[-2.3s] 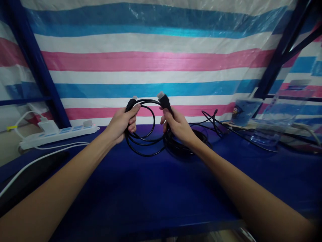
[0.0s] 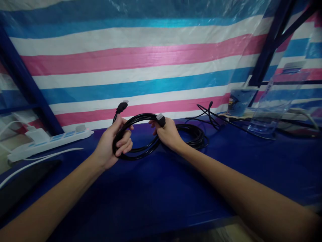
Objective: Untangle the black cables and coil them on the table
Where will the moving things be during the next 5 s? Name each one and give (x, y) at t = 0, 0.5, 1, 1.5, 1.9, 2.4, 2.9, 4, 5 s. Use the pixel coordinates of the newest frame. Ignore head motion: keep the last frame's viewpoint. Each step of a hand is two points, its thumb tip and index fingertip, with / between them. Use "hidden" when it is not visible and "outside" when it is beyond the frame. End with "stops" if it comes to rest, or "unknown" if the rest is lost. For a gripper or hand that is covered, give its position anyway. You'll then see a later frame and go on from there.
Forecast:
black HDMI cable: (138, 134) (136, 137) (133, 139) (144, 116) (137, 134) (137, 138) (138, 142) (146, 136) (182, 129)
left hand: (122, 116)/(133, 129) (130, 137)/(127, 153) (129, 121)/(125, 140) (112, 118)/(116, 119) (115, 112)/(133, 122) (126, 120)/(123, 140) (130, 125)/(129, 140) (149, 126)/(145, 125) (174, 130)/(170, 131)
right hand: (157, 125)/(150, 124) (153, 132)/(150, 133) (139, 140)/(136, 140) (162, 98)/(160, 108) (145, 117)/(147, 126) (144, 136)/(142, 136) (149, 129)/(144, 130) (153, 124)/(150, 123) (191, 132)/(192, 132)

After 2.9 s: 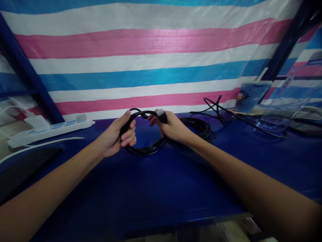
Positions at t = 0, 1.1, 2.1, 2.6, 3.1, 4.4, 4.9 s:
black HDMI cable: (143, 132) (152, 126) (188, 122) (189, 123) hidden hidden hidden
black HDMI cable: (220, 112) (220, 112) (220, 112) (220, 112) (216, 108) (143, 164) (147, 167)
left hand: (136, 113)/(133, 129) (156, 115)/(151, 114) (180, 123)/(175, 124) (178, 108)/(168, 114) (168, 100)/(164, 111) (123, 138)/(126, 142) (126, 141)/(131, 135)
right hand: (154, 120)/(149, 121) (159, 115)/(156, 113) (197, 126)/(199, 126) (203, 104)/(207, 108) (207, 120)/(210, 121) unknown

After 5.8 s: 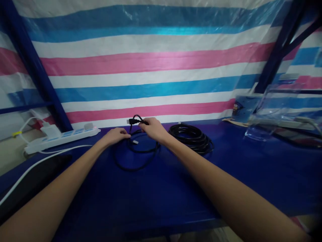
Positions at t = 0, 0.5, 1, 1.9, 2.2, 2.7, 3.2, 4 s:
black HDMI cable: (135, 145) (135, 139) (134, 137) (131, 137) (130, 133) (125, 137) (132, 143) (141, 147)
left hand: (132, 137)/(128, 137) (126, 118)/(125, 121) (129, 122)/(131, 127) unknown
right hand: (140, 124)/(142, 130) (145, 119)/(143, 123) (150, 110)/(146, 113) (140, 124)/(139, 114) (143, 118)/(142, 116) (147, 114)/(143, 117) (144, 123)/(140, 118) (146, 127)/(137, 114)

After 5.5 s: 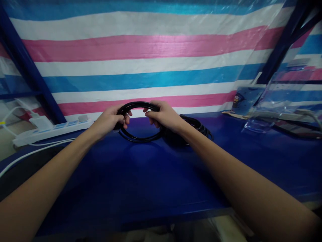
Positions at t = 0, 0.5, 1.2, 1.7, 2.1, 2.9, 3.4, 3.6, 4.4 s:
black HDMI cable: (141, 122) (142, 120) (140, 122) (142, 117) (143, 110) (140, 126) (141, 124) (142, 123) (141, 122)
left hand: (124, 122)/(131, 116) (133, 125)/(135, 115) (130, 108)/(133, 115) (126, 105)/(133, 107) (131, 114)/(136, 105) (140, 119)/(140, 117) (137, 116)/(135, 118) (137, 114)/(134, 120) (136, 114)/(130, 121)
right hand: (147, 113)/(145, 113) (151, 110)/(149, 112) (151, 113)/(150, 114) (152, 109)/(151, 110) (157, 106)/(157, 105) (149, 115)/(147, 114) (151, 117)/(148, 118) (152, 115)/(148, 116) (151, 113)/(149, 113)

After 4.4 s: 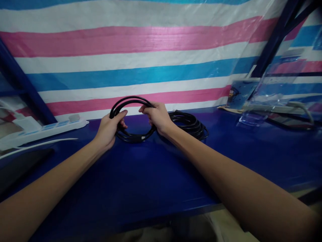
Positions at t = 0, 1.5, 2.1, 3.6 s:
black HDMI cable: (133, 119) (130, 120) (134, 111) (136, 108)
left hand: (128, 112)/(122, 118) (124, 108)/(120, 107) (112, 94)/(123, 100) (121, 103)/(125, 95)
right hand: (144, 110)/(141, 110) (138, 103)/(136, 106) (147, 98)/(146, 96) (149, 95)/(147, 94)

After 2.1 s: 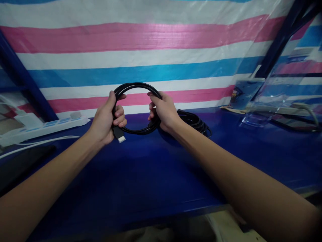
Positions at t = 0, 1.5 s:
left hand: (115, 91)/(127, 97) (125, 101)/(129, 93)

